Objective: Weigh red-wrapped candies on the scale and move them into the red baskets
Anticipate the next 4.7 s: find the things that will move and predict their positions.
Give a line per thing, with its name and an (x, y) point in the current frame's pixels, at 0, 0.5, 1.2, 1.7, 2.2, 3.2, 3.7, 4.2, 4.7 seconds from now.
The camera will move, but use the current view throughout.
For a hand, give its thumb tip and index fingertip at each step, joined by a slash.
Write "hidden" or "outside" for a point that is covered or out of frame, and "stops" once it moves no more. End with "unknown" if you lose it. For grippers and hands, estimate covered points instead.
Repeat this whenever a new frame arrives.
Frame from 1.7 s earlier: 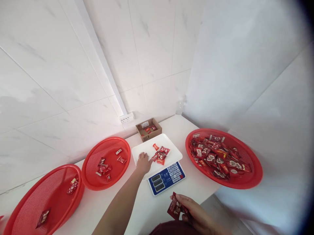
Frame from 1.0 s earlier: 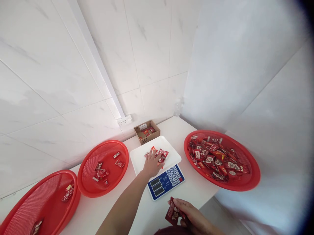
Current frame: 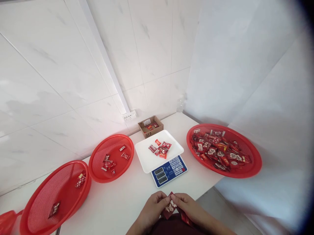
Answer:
red mesh basket: (111, 158) (111, 158) (111, 158) (111, 158) (114, 161) (118, 203) (115, 191) (111, 178) (107, 163)
red mesh basket: (56, 197) (56, 197) (56, 197) (56, 197) (56, 197) (53, 197) (48, 200) stops
dark red candy packet: (170, 206) (170, 214) (171, 210) (172, 203) (170, 200) stops
red candy packet with yellow lettering: (185, 218) (185, 222) (185, 219) (184, 212) (181, 207) hidden hidden hidden hidden
left hand: (171, 197)/(169, 203) (174, 202)/(172, 210) (177, 203)/(172, 210) (146, 173)/(147, 175) (113, 177)/(113, 184) (84, 212)/(82, 203) unknown
right hand: (171, 196)/(173, 209) (169, 197)/(170, 213) (171, 192)/(172, 209) (170, 190)/(173, 200) stops

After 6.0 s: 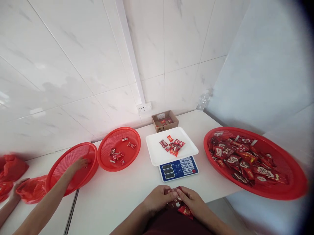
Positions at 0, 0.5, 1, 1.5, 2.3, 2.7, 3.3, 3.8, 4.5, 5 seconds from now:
dark red candy packet: (176, 198) (177, 199) (177, 201) (176, 200) (174, 199) (171, 186) (175, 192) (173, 190) (174, 190) (176, 192)
red candy packet with yellow lettering: (185, 211) (187, 214) (187, 213) (187, 213) (185, 211) (182, 197) hidden hidden hidden hidden
left hand: (177, 192)/(174, 196) (179, 193)/(178, 199) (180, 197)/(179, 202) (180, 196)/(179, 202) (177, 191)/(177, 199) (170, 181)/(170, 188) (177, 191)/(174, 195) (176, 199)/(171, 188) (175, 195)/(174, 186) (171, 188)/(173, 193)
right hand: (176, 189)/(176, 199) (177, 188)/(177, 205) (177, 187)/(174, 203) (177, 188)/(176, 204) (176, 186)/(174, 201) (181, 182)/(176, 191) (176, 187)/(174, 192) (177, 186)/(176, 189) (178, 186)/(176, 188) (174, 194)/(169, 188)

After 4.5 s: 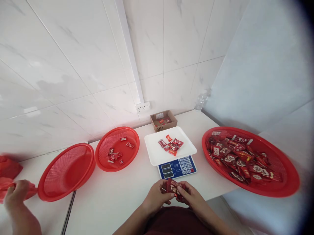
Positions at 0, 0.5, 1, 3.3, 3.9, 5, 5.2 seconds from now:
red mesh basket: (67, 172) (67, 172) (67, 172) (104, 171) (118, 163) stops
dark red candy packet: (173, 189) (175, 192) (173, 193) (176, 192) (178, 191) (190, 181) (189, 175)
left hand: (174, 194)/(173, 186) (170, 188)/(172, 193) (170, 189)/(173, 188) (112, 164)/(106, 160) (156, 159)/(152, 148) (134, 149)/(136, 147) (152, 149)/(153, 145)
right hand: (177, 185)/(175, 188) (173, 194)/(168, 188) (173, 191)/(166, 189) (172, 194)/(168, 192) (175, 193)/(170, 190) (185, 179)/(182, 179) (185, 173)/(183, 173)

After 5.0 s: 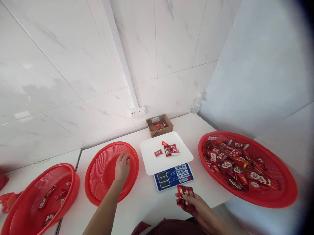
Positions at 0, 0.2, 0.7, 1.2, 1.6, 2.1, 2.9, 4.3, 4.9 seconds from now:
dark red candy packet: (186, 194) (186, 188) (185, 193) (184, 190) (185, 191) (181, 187) (168, 161) (168, 149) (168, 149)
red candy packet with yellow lettering: hidden hidden hidden hidden hidden hidden (155, 176) (161, 152) (161, 152)
small red candy: (158, 153) (158, 153) (139, 154) (120, 157) stops
bunch of red-wrapped candies: (170, 149) (170, 149) (170, 149) (170, 149) (172, 150) (129, 156) (110, 178) stops
left hand: (128, 159)/(130, 156) (147, 158)/(148, 153) (136, 156)/(141, 155) (174, 153)/(169, 142) (176, 153)/(173, 145) (133, 156)/(131, 152) (152, 176)/(151, 178) (158, 189)/(158, 188) (162, 190)/(162, 189)
right hand: (181, 193)/(179, 191) (181, 186)/(179, 185) (181, 189)/(178, 190) (180, 186)/(177, 186) (180, 187)/(178, 188) (176, 183)/(174, 183) (165, 158)/(166, 157) (219, 175)/(223, 165) (230, 168)/(227, 166)

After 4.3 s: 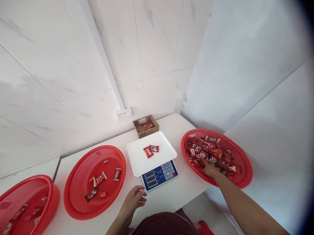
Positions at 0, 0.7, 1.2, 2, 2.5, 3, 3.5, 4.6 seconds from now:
small orange candy: hidden hidden hidden (160, 166) (157, 154) stops
red and white candy packet: hidden hidden hidden (135, 183) (144, 190) (140, 168) (132, 149) (132, 149)
maroon candy packet: hidden hidden hidden (142, 194) (149, 208) (149, 208) (148, 209) (153, 214)
red and gold candy packet: hidden hidden hidden (149, 193) (157, 210) (161, 211) (165, 209) (164, 212)
left hand: (145, 190)/(145, 189) (148, 190)/(149, 189) (154, 193)/(154, 189) (139, 186)/(143, 183) (148, 195)/(152, 193) (144, 169)/(146, 175) (151, 206)/(149, 193) (156, 210)/(154, 204)
right hand: (199, 168)/(202, 159) (207, 161)/(205, 159) unknown

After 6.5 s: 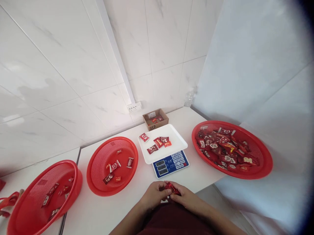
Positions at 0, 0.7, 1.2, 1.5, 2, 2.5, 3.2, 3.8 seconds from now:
red and white candy packet: (144, 137) (145, 136) (153, 139) stops
red and gold candy packet: (172, 189) (175, 185) (174, 183) (172, 185) (169, 189) (169, 194) (170, 191) (170, 192)
left hand: (172, 190)/(172, 193) (152, 144)/(147, 137) (162, 152)/(159, 145) (172, 186)/(174, 182) (168, 182)/(166, 186) (170, 184)/(168, 192) (168, 180)/(167, 191) (168, 181)/(166, 192)
right hand: (171, 197)/(161, 184) (175, 190)/(168, 178) (173, 188)/(168, 180) (171, 192)/(170, 188) (168, 185)/(173, 198) (168, 189)/(175, 202) stops

